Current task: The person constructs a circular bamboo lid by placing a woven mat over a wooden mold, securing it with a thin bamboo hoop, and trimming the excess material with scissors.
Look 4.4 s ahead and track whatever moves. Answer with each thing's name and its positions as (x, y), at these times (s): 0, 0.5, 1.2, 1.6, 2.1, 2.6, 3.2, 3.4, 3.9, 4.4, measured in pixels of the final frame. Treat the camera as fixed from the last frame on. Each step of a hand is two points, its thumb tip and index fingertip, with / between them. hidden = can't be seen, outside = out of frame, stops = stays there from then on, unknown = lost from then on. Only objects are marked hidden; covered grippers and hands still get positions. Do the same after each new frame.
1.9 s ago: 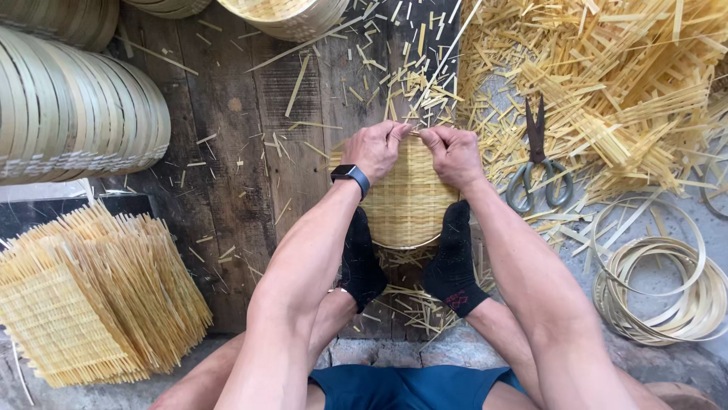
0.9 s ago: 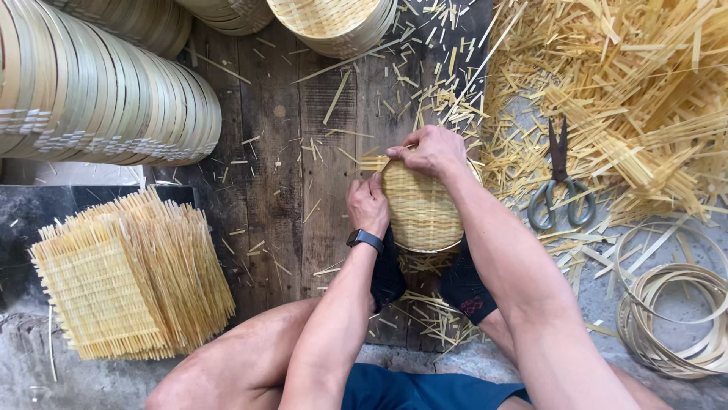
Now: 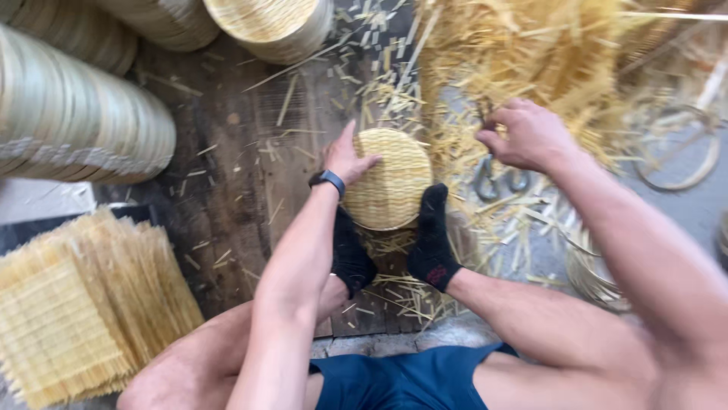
round woven bamboo lid with hoop rim: (387, 179) (384, 195) (385, 183) (380, 192) (377, 193) (391, 184) stops
round wooden mold with handle: hidden (383, 192) (386, 183) (381, 192) (379, 193) (392, 185) stops
large scissors with gray-green handles: (496, 159) (494, 171) (492, 194) (484, 177) (453, 198) (444, 186) (450, 183) stops
left hand: (373, 147)/(343, 118) (362, 232)/(374, 221) (405, 203)/(398, 178) (401, 211)/(376, 163) (397, 208)/(376, 159) (423, 195)/(398, 153) (417, 209)/(415, 163) (416, 212)/(419, 165) (412, 213)/(418, 170) (420, 193)/(388, 166)
right hand: (477, 135)/(489, 122) (494, 203)/(509, 189) (484, 229)/(486, 211) (465, 219)/(466, 195) (440, 217)/(446, 221) (450, 199)/(470, 186) (461, 186)/(475, 182) (454, 188)/(474, 181) (459, 181)/(471, 177) (461, 180)/(477, 176)

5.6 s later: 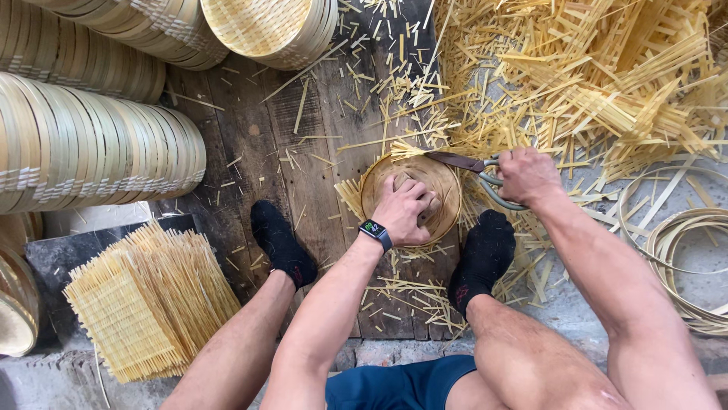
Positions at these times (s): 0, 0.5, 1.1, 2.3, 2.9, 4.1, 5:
large scissors with gray-green handles: (480, 167) (485, 169) (469, 164) (472, 161) (489, 164) (590, 112) (548, 153)
left hand: (423, 230)/(431, 194) (433, 215)/(421, 181) (421, 213)/(409, 163) (432, 219)/(426, 168) (421, 230)/(434, 188) (419, 225)/(434, 193) (422, 161)/(415, 157)
right hand: (495, 174)/(511, 165) (495, 177)/(513, 167) (478, 178)/(503, 161) (485, 185)/(504, 161) (503, 175)/(513, 171) (572, 127)/(597, 142) (448, 195)/(455, 196)

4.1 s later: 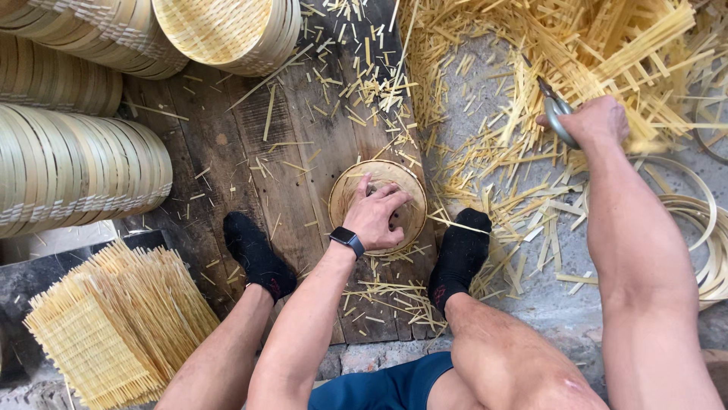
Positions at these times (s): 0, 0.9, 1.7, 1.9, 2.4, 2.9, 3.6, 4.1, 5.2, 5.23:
round woven bamboo lid with hoop rim: (378, 207) (388, 206) (387, 217) (382, 202) (366, 198) (387, 182) (348, 188) (356, 158) outside outside
round wooden mold with handle: (378, 207) (389, 213) (389, 213) (385, 198) (375, 194) (410, 181) (478, 180) (465, 203) (450, 205) (448, 206)
large scissors with gray-green handles: (554, 107) (518, 149) stops
left hand: (396, 230)/(409, 196) (397, 164)/(389, 161) (343, 205)/(338, 201) (352, 228)/(359, 224) (348, 228)/(350, 225) (368, 191)/(365, 173) (308, 169)/(310, 168) (360, 210)/(369, 192) (270, 72)/(259, 50) (293, 88)/(281, 68)
right hand: (539, 123)/(563, 135) (424, 197)/(432, 196) (430, 209)/(436, 205) (423, 221)/(420, 222) (418, 209)/(426, 206) (396, 213)/(409, 185) (491, 201)/(478, 192) (488, 219)/(471, 210) (473, 220)/(459, 212) (471, 219)/(457, 211)

